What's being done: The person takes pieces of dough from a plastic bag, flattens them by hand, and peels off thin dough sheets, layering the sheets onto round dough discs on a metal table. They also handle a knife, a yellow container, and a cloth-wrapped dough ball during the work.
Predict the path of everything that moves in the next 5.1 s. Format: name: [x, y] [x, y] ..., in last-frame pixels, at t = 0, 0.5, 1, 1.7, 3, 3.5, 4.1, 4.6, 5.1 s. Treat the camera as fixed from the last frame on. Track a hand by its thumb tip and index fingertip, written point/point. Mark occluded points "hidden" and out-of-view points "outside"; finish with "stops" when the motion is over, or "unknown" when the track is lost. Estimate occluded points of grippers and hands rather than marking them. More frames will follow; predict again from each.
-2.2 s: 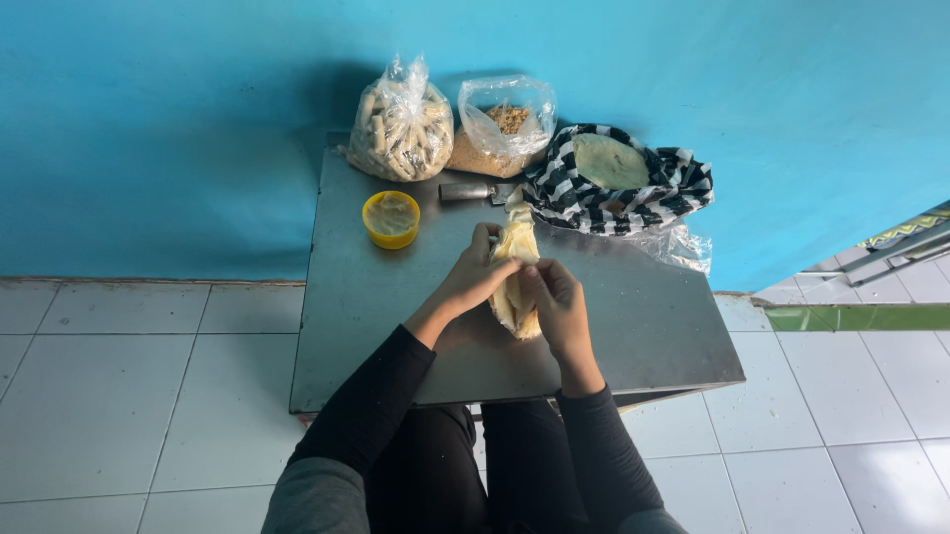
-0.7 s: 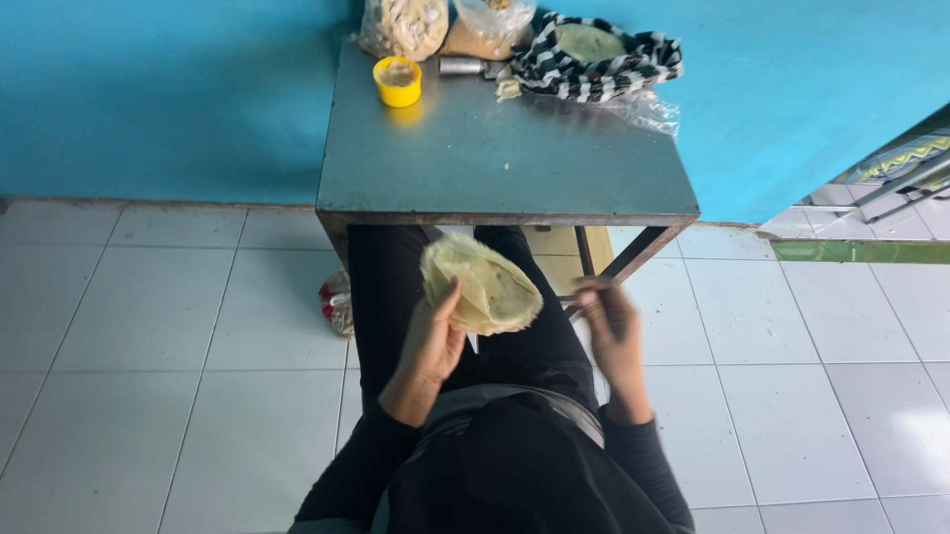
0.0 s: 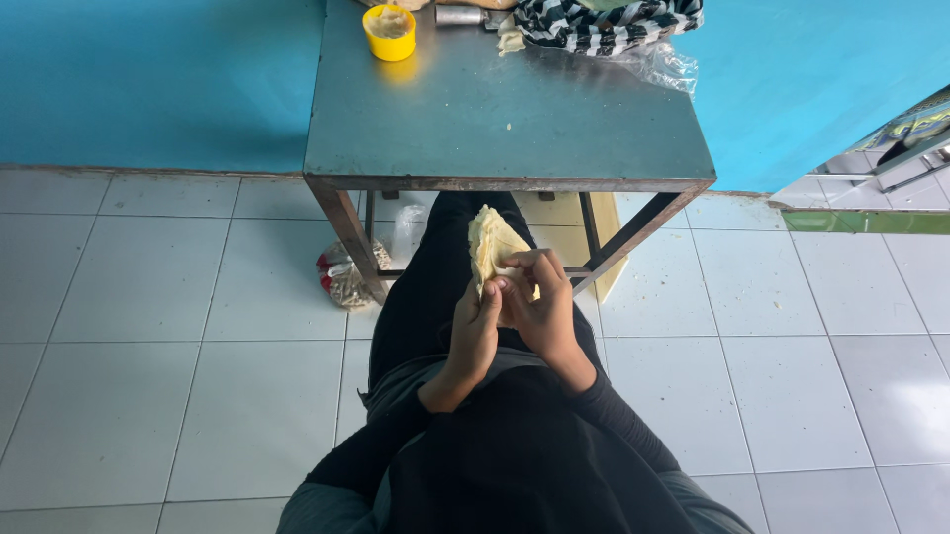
stack of round dough sheets: [493, 252] [513, 278] [499, 281] [497, 269] [424, 110] stops
thin round dough sheet: hidden hidden [532, 258] [550, 241] [543, 114] stops
left hand: [489, 288]/[509, 279] [482, 282]/[508, 266] [476, 270]/[501, 257] [456, 264]/[488, 245] [355, 244]/[313, 227] [385, 369]/[373, 363] unknown
right hand: [502, 279]/[513, 267] [542, 252]/[529, 246] [548, 240]/[548, 244] [582, 206]/[565, 215] [685, 286]/[682, 292] [545, 334]/[550, 344] [539, 334]/[544, 344] [544, 292]/[549, 302] [555, 322]/[562, 332]

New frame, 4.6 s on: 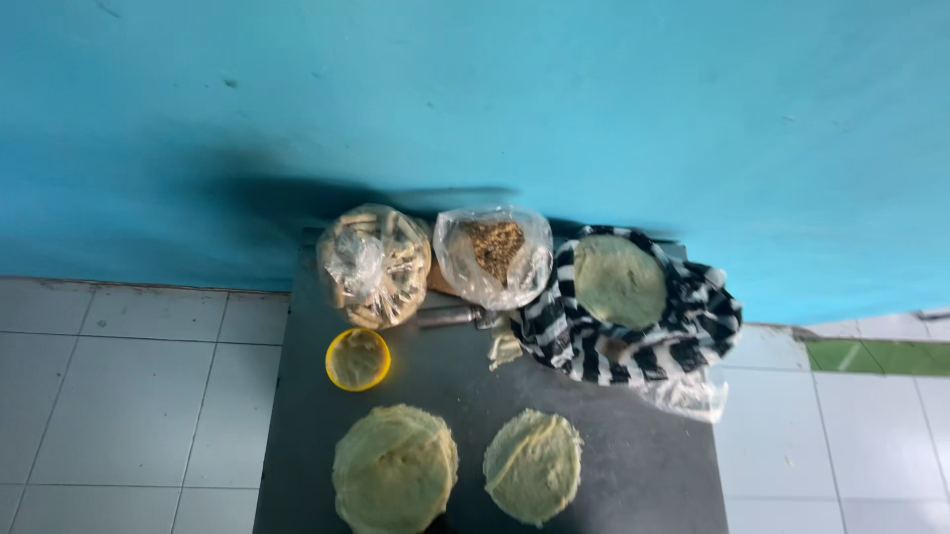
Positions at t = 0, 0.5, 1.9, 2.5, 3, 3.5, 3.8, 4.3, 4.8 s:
thin round dough sheet: hidden hidden [406, 419] [399, 408] [427, 325] [528, 442] [564, 356] [542, 413] [539, 425]
left hand: [381, 521]/[378, 518] [377, 503]/[376, 502] [436, 457]/[364, 416] [436, 446]/[343, 414] [435, 442]/[347, 412] [501, 478]/[461, 406] [536, 369]/[529, 359] [499, 427]/[512, 427] [497, 444]/[506, 440]
right hand: [538, 462]/[543, 471] [547, 499]/[554, 506] [450, 439]/[436, 434] [424, 405]/[425, 398] [467, 276]/[461, 282] [547, 399]/[541, 391] [597, 367]/[595, 361] [570, 462]/[560, 450] [566, 478]/[554, 464]

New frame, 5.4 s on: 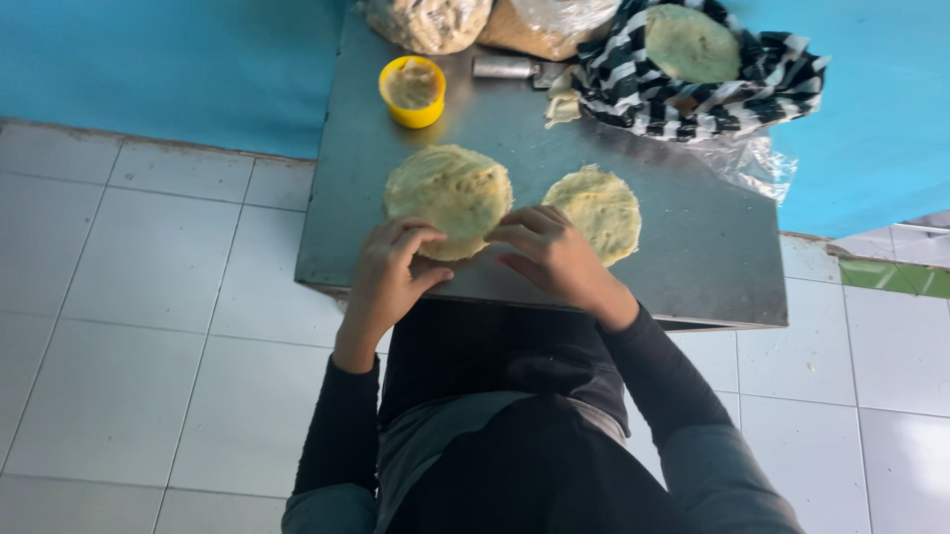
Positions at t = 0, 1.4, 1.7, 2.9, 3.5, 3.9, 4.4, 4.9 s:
thin round dough sheet: [448, 200] [449, 166] [472, 104] [586, 204] [585, 211] stops
left hand: [449, 268]/[437, 236] [458, 230]/[384, 183] [459, 230]/[388, 182] [532, 214]/[542, 217] [537, 228]/[545, 232] [488, 235]/[484, 209] [459, 211]/[452, 211] [472, 186]/[461, 161]
right hand: [504, 262]/[495, 239] [446, 139]/[445, 132] [485, 48]/[487, 51] [603, 254]/[591, 240] [607, 264]/[594, 250] [598, 250]/[586, 228] [501, 222]/[493, 211] [481, 247]/[461, 222]

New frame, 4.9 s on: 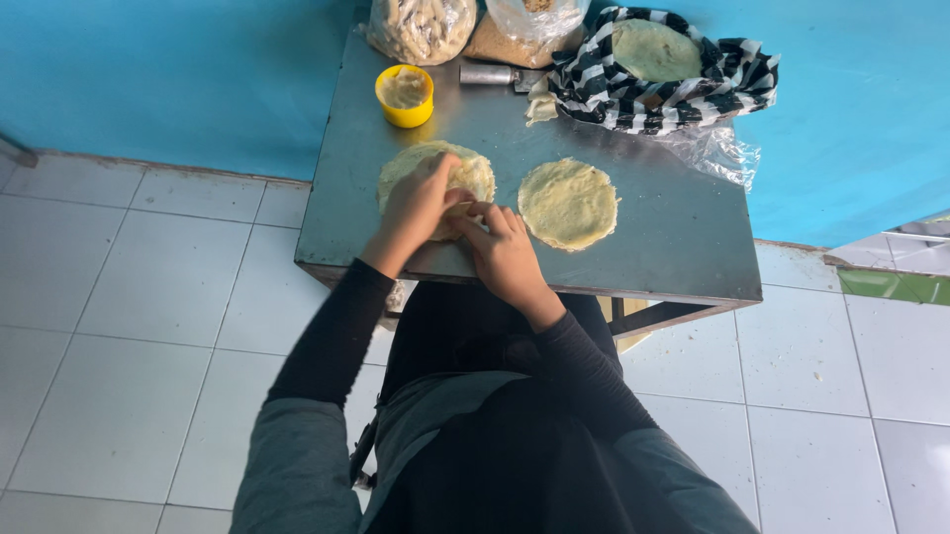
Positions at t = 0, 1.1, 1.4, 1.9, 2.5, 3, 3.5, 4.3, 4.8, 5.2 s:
thin round dough sheet: [441, 177] [437, 153] [553, 209] [568, 196] [570, 201] stops
left hand: [464, 189]/[454, 166] [425, 120]/[438, 115] [554, 164]/[556, 168] [536, 211]/[545, 214] [526, 231]/[535, 215] [464, 213]/[456, 212] [471, 205]/[467, 201] [470, 196]/[466, 196] [467, 194]/[462, 197] [459, 187]/[452, 190]
right hand: [472, 243]/[452, 218] [509, 199]/[508, 163] [591, 189]/[581, 171] [594, 232]/[578, 224] [605, 248]/[587, 226] [517, 225]/[504, 213] [487, 216]/[487, 206] [487, 215]/[482, 206] [486, 213]/[479, 203] [482, 220]/[474, 206]

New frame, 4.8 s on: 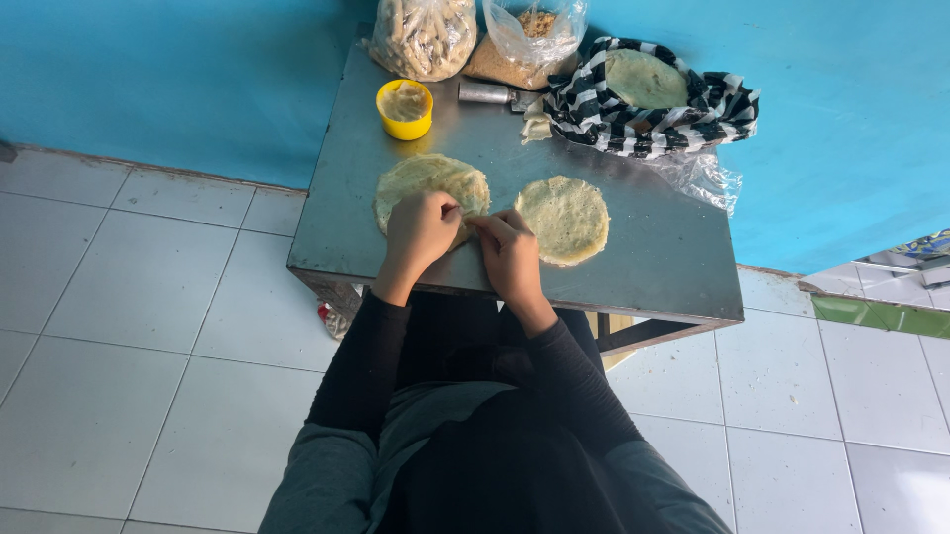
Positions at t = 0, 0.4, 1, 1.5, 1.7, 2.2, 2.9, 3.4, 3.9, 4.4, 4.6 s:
thin round dough sheet: [433, 193] [438, 191] [440, 181] [441, 175] [447, 171] [443, 153] [317, 104] [564, 171] [558, 211] stops
left hand: [460, 208]/[455, 210] [452, 201]/[445, 203] [461, 200]/[451, 181] [444, 174]/[443, 163] [455, 180]/[455, 165] [438, 149]/[435, 142] [337, 107]/[331, 105] [547, 143]/[547, 137] [521, 233]/[533, 234] [522, 244]/[533, 245] [519, 247]/[531, 243]
right hand: [479, 227]/[472, 216] [474, 234]/[466, 219] [471, 241]/[462, 221] [474, 238]/[461, 215] [475, 235]/[459, 208] [464, 205]/[453, 179] [424, 205]/[458, 148] [602, 150]/[601, 143] [586, 256]/[575, 243] [593, 257]/[579, 250] [597, 256]/[581, 245]

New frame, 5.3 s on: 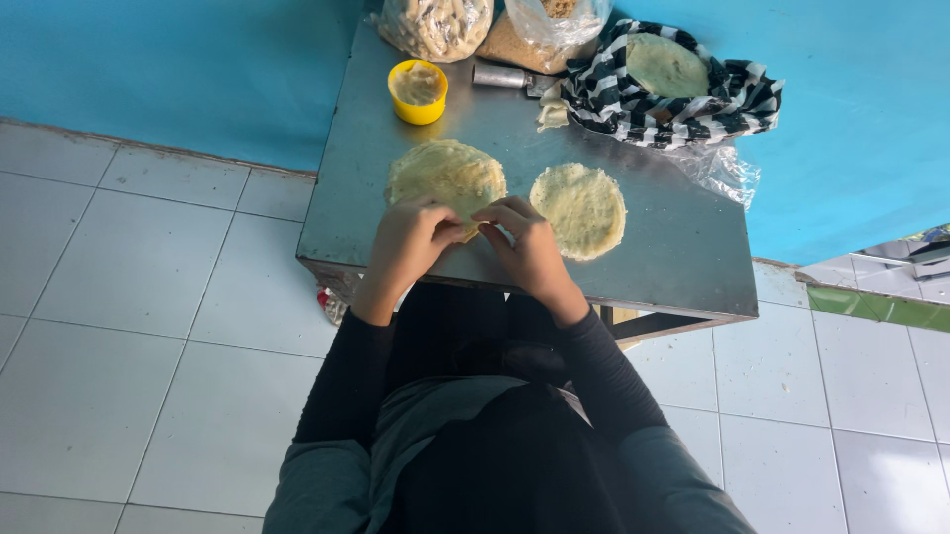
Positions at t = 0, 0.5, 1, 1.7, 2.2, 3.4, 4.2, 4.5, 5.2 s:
thin round dough sheet: [447, 185] [447, 183] [456, 180] [401, 93] [591, 166] [571, 211] stops
thin round dough sheet: hidden hidden hidden hidden hidden [435, 190] [446, 181] [450, 178] [443, 150]
left hand: [461, 231]/[455, 220] [454, 203]/[448, 200] [453, 177]/[447, 164] [401, 48]/[403, 64] [570, 137]/[568, 131] [533, 228]/[545, 226] [464, 203]/[460, 201] [460, 181]/[453, 175] [438, 117]/[430, 116]
right hand: [484, 228]/[478, 214] [482, 238]/[471, 217] [474, 239]/[463, 225] [474, 229]/[463, 192] [628, 154]/[628, 144] [613, 238]/[601, 230] [506, 229]/[491, 216] [480, 240]/[465, 221] [475, 237]/[452, 209]

